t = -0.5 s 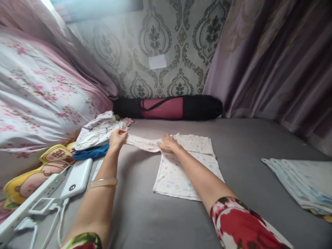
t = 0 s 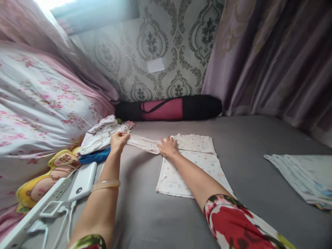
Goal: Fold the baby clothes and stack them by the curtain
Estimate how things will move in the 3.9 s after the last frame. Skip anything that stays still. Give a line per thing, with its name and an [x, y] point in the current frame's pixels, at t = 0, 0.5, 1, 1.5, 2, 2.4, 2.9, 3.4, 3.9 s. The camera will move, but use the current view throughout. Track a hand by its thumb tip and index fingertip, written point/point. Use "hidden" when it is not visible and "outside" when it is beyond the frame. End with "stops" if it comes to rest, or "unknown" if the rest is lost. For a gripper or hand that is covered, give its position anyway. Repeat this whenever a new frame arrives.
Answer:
right hand: [158, 144]/[161, 140] [184, 136]/[178, 139] [203, 135]/[191, 136] [196, 139]/[193, 135] [203, 142]/[201, 138] [199, 139]/[196, 134] [184, 147]/[185, 140] [192, 145]/[197, 139] [196, 146]/[196, 140]

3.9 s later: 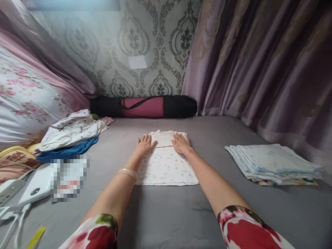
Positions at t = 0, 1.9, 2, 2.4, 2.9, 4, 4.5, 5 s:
white patterned long-sleeved baby shirt: [165, 157] [165, 159] [165, 159] [165, 158] [165, 145] [166, 141] stops
right hand: [172, 140]/[173, 135] [198, 182]/[190, 183] [196, 182]/[191, 183] [199, 176]/[193, 178] [191, 142]/[188, 142] [185, 133]/[186, 135] [184, 133]/[187, 134] [166, 141]/[164, 135]

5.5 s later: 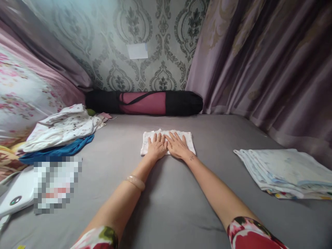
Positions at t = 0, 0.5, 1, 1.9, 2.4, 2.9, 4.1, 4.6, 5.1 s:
left hand: [167, 142]/[164, 135] [167, 139]/[165, 136] [157, 132]/[158, 130] [163, 140]/[163, 134] [164, 139]/[160, 133] [160, 137]/[154, 133] [166, 138]/[162, 132] [159, 134]/[159, 130] [145, 129]/[147, 126]
right hand: [169, 144]/[166, 135] [169, 140]/[166, 135] [161, 140]/[162, 133] [167, 139]/[168, 132] [171, 139]/[174, 132] [177, 138]/[181, 132] [170, 137]/[173, 131] [167, 137]/[170, 131] [155, 137]/[158, 131]

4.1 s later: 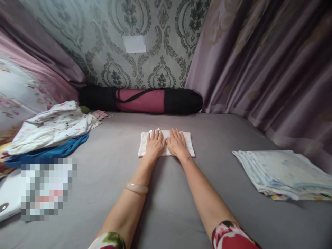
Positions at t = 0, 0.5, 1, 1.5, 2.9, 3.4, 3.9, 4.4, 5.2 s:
left hand: [165, 139]/[160, 132] [158, 134]/[158, 130] [143, 129]/[144, 126] [133, 127]/[136, 126] [160, 137]/[161, 131] [165, 139]/[161, 133] [160, 137]/[153, 132] unknown
right hand: [169, 137]/[171, 130] [166, 137]/[169, 131] [154, 137]/[157, 130] [150, 138]/[153, 131] [165, 137]/[168, 130] [169, 139]/[171, 131] [175, 136]/[179, 131] [183, 134]/[182, 132] [187, 134]/[186, 131]

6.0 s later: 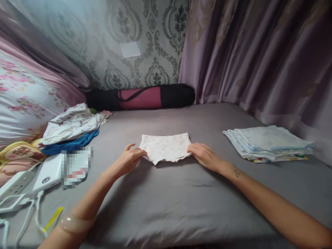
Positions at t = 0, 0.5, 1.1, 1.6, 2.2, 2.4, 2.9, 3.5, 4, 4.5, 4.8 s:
left hand: [140, 156]/[147, 156] [157, 148]/[162, 145] [160, 145]/[159, 138] [153, 146]/[151, 139] [145, 147]/[145, 139] [143, 147]/[144, 140] [137, 143]/[139, 138] [134, 141]/[138, 138] [133, 141]/[138, 138] [140, 143]/[141, 139] [161, 146]/[161, 139]
right hand: [195, 153]/[187, 155] [168, 147]/[165, 141] [166, 144]/[166, 137] [176, 144]/[179, 136] [167, 144]/[171, 135] [159, 148]/[163, 138] [151, 150]/[154, 140] [146, 149]/[148, 140] [137, 146]/[140, 138] [155, 144]/[154, 135] [164, 146]/[163, 138]

